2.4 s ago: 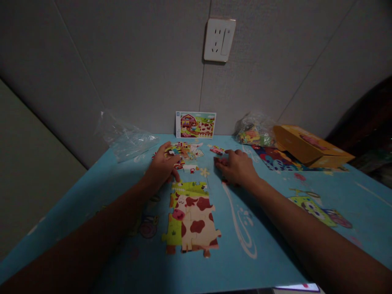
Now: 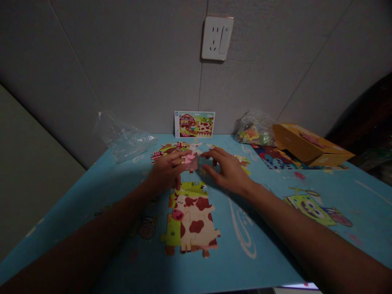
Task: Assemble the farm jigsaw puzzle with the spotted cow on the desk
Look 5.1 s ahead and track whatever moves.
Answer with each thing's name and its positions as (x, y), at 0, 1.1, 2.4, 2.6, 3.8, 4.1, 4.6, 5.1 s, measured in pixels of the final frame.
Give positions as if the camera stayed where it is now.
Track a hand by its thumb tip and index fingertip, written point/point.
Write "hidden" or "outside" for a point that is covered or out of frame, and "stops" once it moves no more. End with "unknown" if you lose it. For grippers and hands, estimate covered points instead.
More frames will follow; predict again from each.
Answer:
pale pink cow body puzzle piece: hidden hidden (198, 168) (198, 167) (205, 164) (202, 165) (202, 168) (220, 196)
left hand: (190, 165)/(191, 152) (176, 157)/(179, 149) (195, 169)/(192, 163) (196, 173)/(193, 161) (198, 181)/(195, 169) (197, 178)/(196, 158) (197, 178)/(197, 162) (201, 227)/(210, 189)
right hand: (206, 167)/(201, 157) (214, 171)/(224, 159) (200, 164)/(204, 164) (201, 163)/(205, 162) (208, 156)/(210, 160) (206, 160)/(208, 163) (203, 162)/(206, 163) (217, 193)/(225, 194)

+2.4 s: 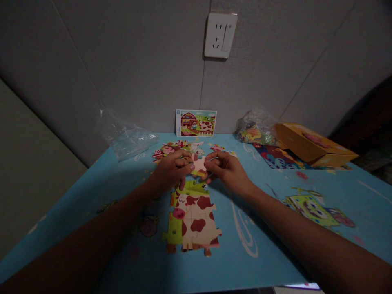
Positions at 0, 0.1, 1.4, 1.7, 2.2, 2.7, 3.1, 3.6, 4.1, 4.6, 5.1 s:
pale pink cow body puzzle piece: (199, 167) (199, 166) (207, 163) (204, 164) (204, 167) (222, 195) (229, 217) (225, 222) stops
left hand: (196, 168)/(193, 162) (197, 172)/(194, 160) (199, 180)/(196, 168) (198, 177)/(197, 157) (198, 177)/(198, 161) (202, 227)/(211, 188) (200, 268)/(214, 202) (201, 250)/(207, 203) (199, 250)/(207, 202) (200, 250)/(209, 197) (199, 250)/(210, 197)
right hand: (201, 163)/(206, 163) (203, 162)/(207, 161) (209, 155)/(211, 159) (208, 159)/(209, 162) (204, 161)/(207, 162) (218, 193)/(226, 193) (224, 216)/(232, 212) (216, 218)/(233, 222) (214, 217)/(239, 221) (215, 218)/(237, 217) (216, 220)/(236, 218)

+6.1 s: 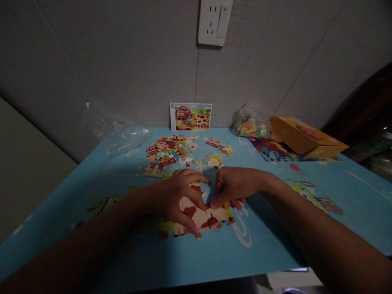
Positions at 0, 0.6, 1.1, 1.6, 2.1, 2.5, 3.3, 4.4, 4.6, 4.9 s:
pale pink cow body puzzle piece: (220, 216) (218, 217) (217, 217) (217, 226) stops
yellow-green and cream puzzle piece: (214, 160) (214, 160) (214, 160) (214, 160) (213, 158) (210, 162) (203, 156) hidden hidden hidden
pale green and white puzzle piece: hidden hidden hidden hidden hidden hidden hidden (194, 158) (195, 157) (202, 149)
left hand: (194, 240)/(205, 213) (195, 237)/(204, 213) (195, 238)/(204, 213) (187, 164)/(192, 166) (189, 179)/(192, 175) (191, 179)/(197, 169) (190, 168)/(192, 153) (185, 165)/(188, 151) (187, 165)/(189, 158) (184, 160)/(186, 155)
right hand: (211, 210)/(229, 208) (209, 213)/(228, 205) (209, 213)/(228, 205) (199, 172)/(212, 177) (209, 162)/(213, 156) (206, 168)/(213, 158) (206, 159)/(204, 149) (199, 164)/(196, 154) (196, 164)/(195, 154) (207, 154)/(202, 145)

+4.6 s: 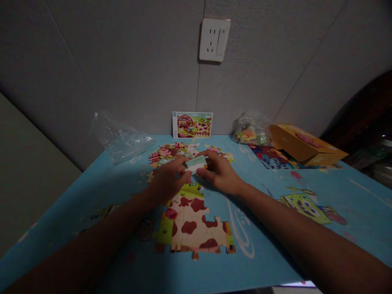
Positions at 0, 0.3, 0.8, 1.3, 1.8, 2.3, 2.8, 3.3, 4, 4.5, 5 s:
pale green and white puzzle piece: (197, 164) (203, 157) hidden hidden hidden hidden hidden hidden hidden hidden hidden
blue and green puzzle piece: hidden hidden (192, 165) (196, 166) (194, 168) (210, 154) (211, 159) hidden hidden hidden hidden
pink and red puzzle piece: hidden hidden hidden hidden hidden hidden (171, 156) (188, 166) (192, 169) (214, 156) (211, 159)
left hand: (189, 172)/(191, 165) (186, 168)/(188, 162) (187, 178)/(190, 173) (187, 178)/(191, 168) (188, 177)/(193, 165) (183, 166)/(189, 157) (175, 164)/(174, 160) (183, 165)/(191, 154) (186, 171)/(189, 166) (170, 159)/(174, 154) (172, 160)/(170, 158)
right hand: (198, 171)/(197, 161) (208, 162)/(203, 153) (207, 165)/(204, 153) (200, 173)/(199, 158) (200, 172)/(195, 161) (212, 158)/(209, 153) (212, 162)/(209, 156) (196, 175)/(189, 157) (200, 168)/(194, 166) (219, 154)/(214, 154) (215, 158)/(210, 158)

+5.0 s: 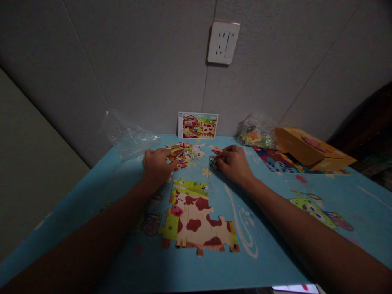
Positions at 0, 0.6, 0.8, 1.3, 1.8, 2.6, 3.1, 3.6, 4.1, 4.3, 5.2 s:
green and brown puzzle piece: (176, 153) (197, 163) (199, 167) (200, 168) (198, 168) (214, 161) hidden hidden hidden hidden hidden
red, white and blue puzzle piece: hidden hidden hidden hidden hidden hidden (174, 155) (201, 162) (216, 157) (214, 158) hidden
cream fence puzzle piece: hidden hidden hidden hidden hidden hidden hidden hidden (173, 154) (173, 154) (197, 160)
left hand: (178, 159)/(175, 157) (192, 168)/(194, 156) (190, 167)/(195, 156) (193, 167)/(199, 165) (192, 166)/(196, 163) (179, 162)/(173, 152) (182, 159)/(179, 149) (195, 171)/(197, 156) (176, 159)/(175, 151) (176, 158)/(175, 154) (194, 166)/(193, 149)
right hand: (219, 159)/(215, 158) (206, 163)/(202, 153) (207, 162)/(203, 156) (208, 162)/(204, 157) (207, 163)/(206, 159) (220, 155)/(221, 155) (210, 159)/(209, 154) (204, 167)/(200, 159) (224, 155)/(224, 150) (221, 157)/(220, 151) (205, 163)/(201, 151)

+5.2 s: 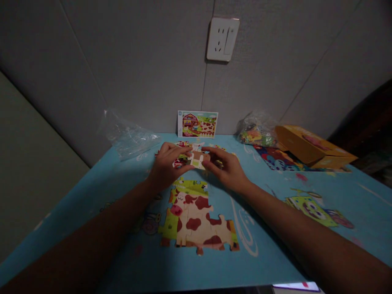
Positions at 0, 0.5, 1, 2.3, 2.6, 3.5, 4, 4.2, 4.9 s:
cream fence puzzle piece: (197, 159) (215, 159) hidden hidden hidden hidden hidden hidden hidden
orange and lime puzzle piece: hidden (180, 156) (199, 160) hidden hidden hidden hidden hidden hidden
white, green and red puzzle piece: hidden hidden hidden (195, 170) (210, 154) (214, 155) hidden hidden hidden
red barn puzzle piece: hidden hidden hidden hidden hidden (163, 154) (195, 160) (211, 149) (217, 154)
left hand: (193, 165)/(193, 148) (180, 159)/(178, 153) (191, 166)/(194, 145) (191, 163)/(192, 162) (175, 149)/(174, 135) (165, 154)/(161, 151) (190, 158)/(188, 154) (184, 157)/(183, 149) (176, 161)/(176, 152)
right hand: (205, 161)/(201, 149) (221, 156)/(221, 151) (205, 163)/(202, 150) (201, 171)/(194, 160) (216, 154)/(214, 145) (219, 156)/(216, 150) (201, 170)/(196, 152) (216, 156)/(214, 141) (222, 156)/(221, 148)

